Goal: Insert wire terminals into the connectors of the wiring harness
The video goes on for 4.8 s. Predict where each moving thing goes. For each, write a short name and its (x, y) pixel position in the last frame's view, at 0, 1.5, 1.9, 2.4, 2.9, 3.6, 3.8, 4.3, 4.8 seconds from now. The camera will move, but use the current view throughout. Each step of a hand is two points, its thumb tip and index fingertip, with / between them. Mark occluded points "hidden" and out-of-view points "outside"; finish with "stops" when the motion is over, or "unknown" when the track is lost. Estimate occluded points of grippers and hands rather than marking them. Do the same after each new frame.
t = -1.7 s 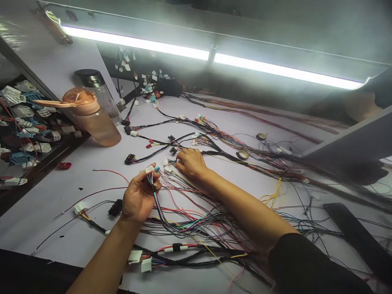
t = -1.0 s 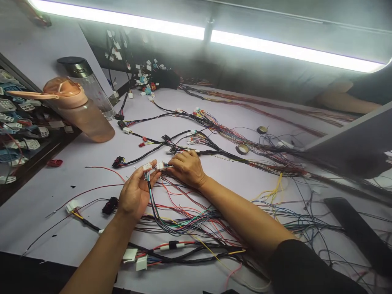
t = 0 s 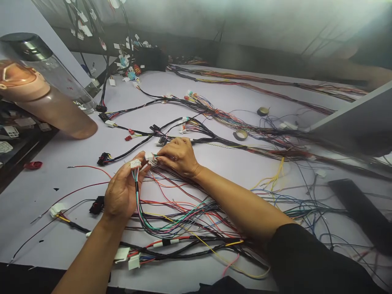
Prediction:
white connector with multicolored wire bundle: (135, 165) (140, 163) (139, 163) (128, 162) (139, 164) (112, 162) (113, 163) (121, 165) (131, 165)
left hand: (132, 164)/(140, 163) (131, 161)/(141, 162) (131, 161)/(142, 160) (120, 161)/(133, 161) (131, 163)/(141, 160) (106, 162)/(113, 160) (107, 164)/(112, 161) (116, 166)/(123, 162) (127, 167)/(133, 163)
right hand: (156, 158)/(159, 156) (157, 157)/(153, 155) (158, 159)/(154, 156) (156, 156)/(157, 158) (153, 151)/(155, 156) (161, 154)/(159, 152) (158, 182)/(160, 178) (156, 177)/(156, 178) (151, 182)/(152, 181)

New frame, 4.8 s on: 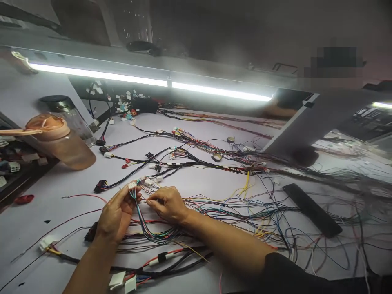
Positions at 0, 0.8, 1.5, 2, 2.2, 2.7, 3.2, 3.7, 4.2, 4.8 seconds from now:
white connector with multicolored wire bundle: (132, 186) (143, 189) (138, 188) (118, 184) (114, 182) (105, 183) stops
thin dark wire: hidden hidden hidden hidden hidden hidden hidden (202, 201) (180, 180) (181, 192)
thin yellow wire: hidden hidden hidden (182, 213) (182, 213) (182, 213) (182, 213) (182, 213) (177, 202) (171, 192)
left hand: (129, 188)/(134, 185) (138, 190)/(146, 187) (134, 189)/(141, 186) (115, 186)/(122, 182) (110, 185)/(117, 183) (103, 186)/(107, 183) unknown
right hand: (148, 202)/(148, 201) (174, 181)/(171, 180) (173, 227)/(175, 209) (207, 187)/(207, 192) (210, 200)/(209, 198) (216, 195)/(213, 193) (227, 206)/(228, 206) (211, 195)/(210, 194) (192, 184)/(191, 184) (190, 187)/(187, 188)

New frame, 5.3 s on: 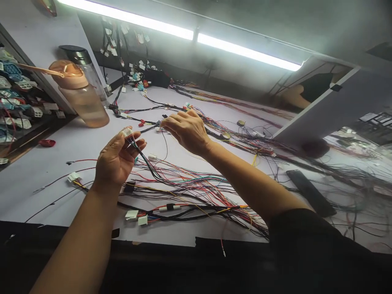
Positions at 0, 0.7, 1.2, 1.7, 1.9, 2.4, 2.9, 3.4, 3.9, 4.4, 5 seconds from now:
white connector with multicolored wire bundle: (127, 133) (153, 148) (168, 159) (171, 160) (160, 150) (154, 144) (152, 144) (150, 144) (133, 140) (134, 140) (103, 162)
thin dark wire: (165, 143) (158, 136) (171, 147) (177, 133) (174, 144) (166, 154) (166, 152) (165, 153) (179, 137) (189, 157) (196, 159)
thin yellow wire: (205, 159) (197, 164) (207, 160) (214, 157) (215, 155) (209, 153) (209, 153) (209, 153) (216, 161) (231, 168) (210, 163)
left hand: (124, 135)/(130, 130) (148, 148)/(157, 142) (169, 159)/(178, 157) (171, 159)/(178, 161) (160, 149)/(165, 150) (152, 145)/(158, 144) (149, 143)/(156, 144) (147, 144)/(154, 143) (128, 140)/(135, 139) (130, 140)/(136, 139) (103, 164)/(103, 161)
right hand: (163, 126)/(163, 126) (165, 121)/(161, 120) (180, 136)/(175, 139) (176, 137)/(173, 145) (175, 140)/(175, 150) (168, 151)/(173, 160) (166, 154)/(171, 163) (166, 155)/(172, 164) (179, 136)/(175, 143) (200, 153)/(203, 161) (191, 192)/(193, 192)

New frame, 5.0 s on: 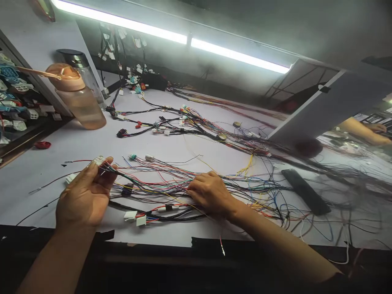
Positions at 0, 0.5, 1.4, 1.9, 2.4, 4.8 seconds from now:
white connector with multicolored wire bundle: (100, 162) (114, 136) stops
left hand: (100, 164)/(100, 161) (118, 140)/(117, 137) (115, 141)/(113, 140) (115, 142)/(114, 139) (116, 141)/(115, 139) (116, 140)/(118, 139)
right hand: (188, 192)/(190, 191) (196, 185)/(197, 187) (205, 192)/(208, 195) (203, 209)/(202, 212) (195, 194)/(194, 195) (189, 114)/(180, 121)

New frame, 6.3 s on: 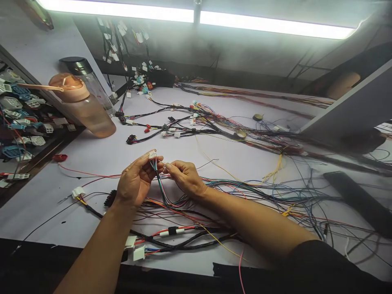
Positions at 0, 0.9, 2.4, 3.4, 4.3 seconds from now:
white connector with multicolored wire bundle: (153, 155) (150, 155) (115, 213) (148, 142) hidden
long red wire: (83, 172) (83, 172) (83, 172) (116, 185) (106, 190)
left hand: (149, 157)/(155, 153) (147, 157)/(151, 152) (85, 227)/(88, 212) (96, 186)/(99, 186) (161, 210)/(166, 195)
right hand: (166, 165)/(165, 175) (166, 166)/(166, 169) (174, 207)/(178, 211) (190, 186)/(183, 190) (225, 182)/(222, 183)

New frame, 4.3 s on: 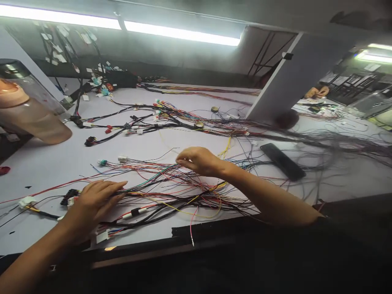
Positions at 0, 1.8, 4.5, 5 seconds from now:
right hand: (177, 163)/(176, 165) (192, 178)/(193, 178) (221, 203)/(222, 206) (227, 187)/(227, 189)

